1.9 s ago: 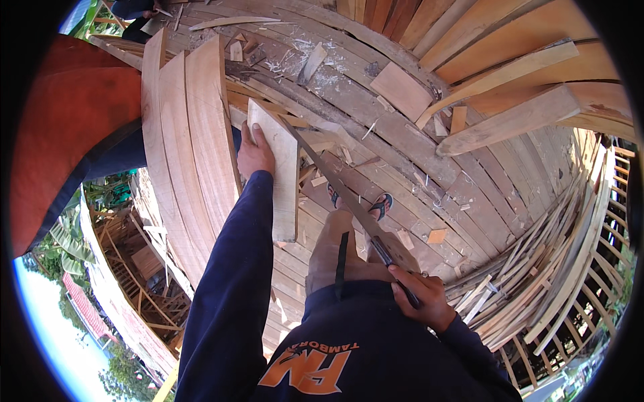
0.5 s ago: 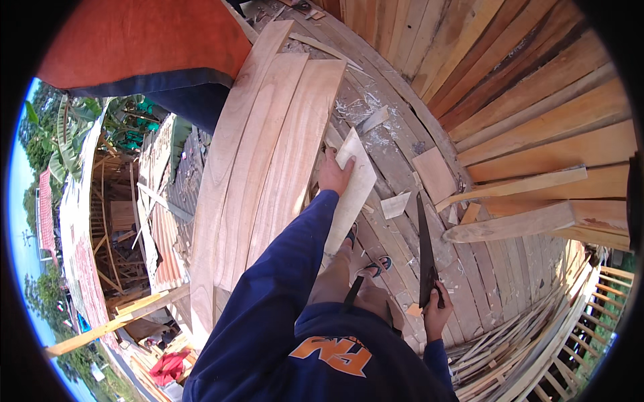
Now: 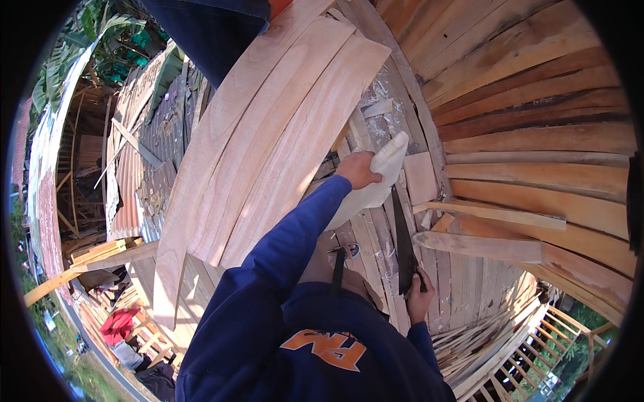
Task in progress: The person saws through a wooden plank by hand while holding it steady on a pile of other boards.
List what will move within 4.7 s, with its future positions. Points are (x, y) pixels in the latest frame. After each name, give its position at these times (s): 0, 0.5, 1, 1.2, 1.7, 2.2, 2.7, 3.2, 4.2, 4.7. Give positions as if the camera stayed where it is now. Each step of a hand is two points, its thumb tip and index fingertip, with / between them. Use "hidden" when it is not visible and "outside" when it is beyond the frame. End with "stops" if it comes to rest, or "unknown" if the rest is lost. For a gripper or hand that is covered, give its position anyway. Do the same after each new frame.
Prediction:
hand saw with dark handle: (404, 251) (406, 261) (409, 264) (409, 268) (437, 264) (436, 245) (427, 222) (418, 221) (416, 220) (425, 233)
short pale wooden plank: (370, 185) (386, 175) (388, 175) (387, 172) (380, 179) (370, 151) (366, 148) (354, 162) (363, 177) (374, 183)
left hand: (384, 178)/(370, 162) (365, 158)/(363, 155) (352, 168)/(351, 165) (355, 162)/(354, 154) (373, 150)/(372, 149) (362, 125)/(361, 119) (350, 125)/(322, 117) (348, 127)/(343, 111) (390, 136)/(375, 131) (385, 139)/(380, 141)
right hand: (416, 275)/(416, 269) (420, 279)/(419, 273) (419, 282)/(418, 275) (420, 287)/(419, 279) (437, 302)/(440, 292) (454, 287)/(458, 271) (453, 267)/(455, 251) (426, 292)/(430, 276) (405, 296)/(411, 281) (409, 305)/(414, 292)

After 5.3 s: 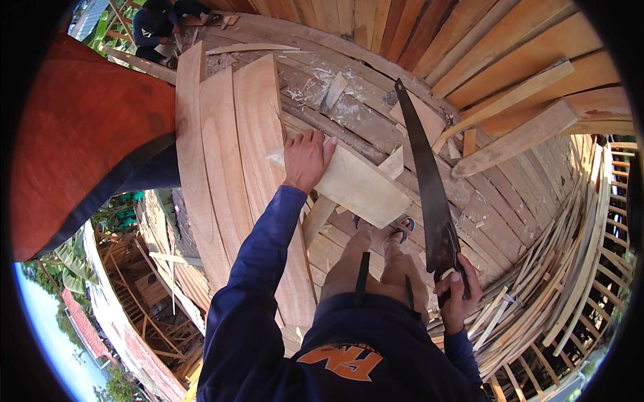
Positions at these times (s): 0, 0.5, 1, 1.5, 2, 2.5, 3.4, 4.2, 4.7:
hand saw with dark handle: (433, 193) (425, 183) (326, 211) (296, 223) (300, 234) (297, 232) (308, 235) stops
short pale wooden plank: (347, 181) (318, 174) (271, 198) stops
left hand: (336, 141)/(321, 141) (273, 144)/(270, 160) (225, 204)/(223, 203) (226, 194)/(226, 196) (226, 196)/(223, 199) stops
right hand: (457, 274)/(458, 255) (460, 278)/(460, 256) (420, 291)/(417, 258) (378, 276)/(364, 257) (373, 281)/(360, 257) (373, 277)/(359, 251) (384, 279)/(369, 254) stops

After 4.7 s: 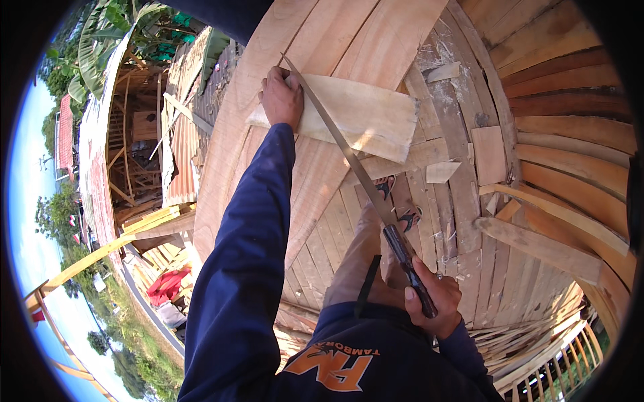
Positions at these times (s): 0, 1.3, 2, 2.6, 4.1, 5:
hand saw with dark handle: (367, 183) (365, 170) (357, 175) (352, 170) (368, 183) (338, 128)
right hand: (408, 288)/(418, 256) (417, 274)/(426, 241) (397, 281)/(406, 249) (390, 274)/(399, 243) (412, 290)/(421, 259) (378, 222)/(384, 183)

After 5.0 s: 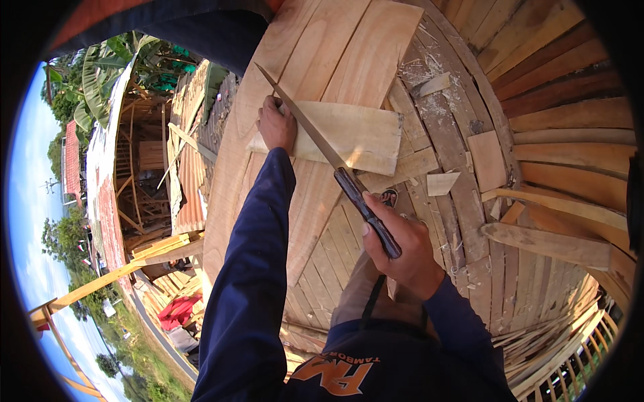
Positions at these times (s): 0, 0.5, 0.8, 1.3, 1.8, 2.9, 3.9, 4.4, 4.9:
hand saw with dark handle: (324, 147) (329, 154) (348, 178) (333, 164) (327, 150) (338, 163) (334, 161) (326, 147) (334, 157)
right hand: (368, 230)/(370, 193) (368, 241)/(373, 207) (397, 270)/(401, 239) (378, 255)/(380, 219) (372, 236)/(375, 202) (388, 255)/(391, 222) (384, 245)/(390, 213) (375, 233)/(379, 199) (391, 243)/(396, 211)

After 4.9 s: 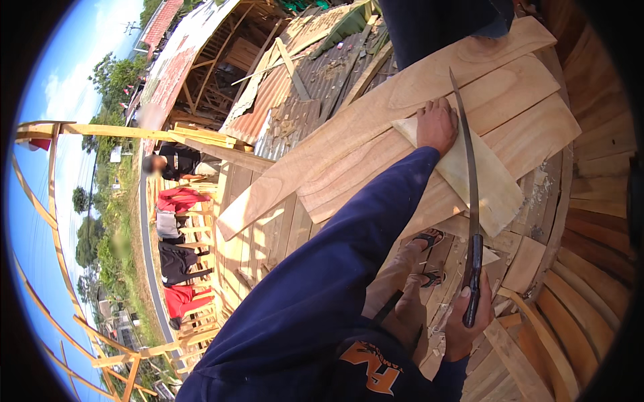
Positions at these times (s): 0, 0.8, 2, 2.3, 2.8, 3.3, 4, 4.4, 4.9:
hand saw with dark handle: (474, 196) (476, 207) (476, 177) (477, 201) (477, 204) (477, 206) (537, 314) (526, 335) (533, 358)
short pale wooden plank: (471, 169) (472, 170) (463, 167) (464, 169) (461, 168) (463, 170) (464, 166) (466, 164) (519, 236)
left hand: (456, 111)/(448, 110) (461, 113)/(451, 108) (452, 112)/(442, 111) (451, 113)/(443, 112) (449, 109)/(440, 110) (448, 108)/(440, 110) (475, 223)/(465, 226) (483, 198)/(480, 191) (490, 220)/(491, 207)
right hand: (468, 290)/(486, 269) (474, 294)/(487, 277) (457, 258)/(479, 234) (459, 284)/(481, 262) (455, 285)/(479, 263) (458, 295)/(480, 274) (484, 387)/(503, 375) (477, 396)/(493, 384) outside/(497, 398)

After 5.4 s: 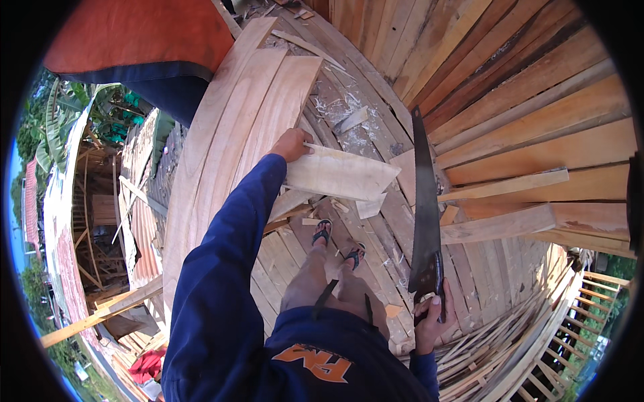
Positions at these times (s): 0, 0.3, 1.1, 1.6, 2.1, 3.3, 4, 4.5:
hand saw with dark handle: (427, 219) (416, 212) (369, 214) (352, 210) (350, 212) (354, 230) (353, 201) (349, 186)
short pale wooden plank: (335, 174) (342, 176) (345, 182) (346, 184) stops
right hand: (436, 298)/(444, 279) (429, 295)/(436, 276) (384, 288)/(398, 263) (368, 290)/(379, 265) (366, 294)/(375, 269) (375, 316)/(384, 291) (364, 279)/(375, 250) (351, 251)/(362, 224)

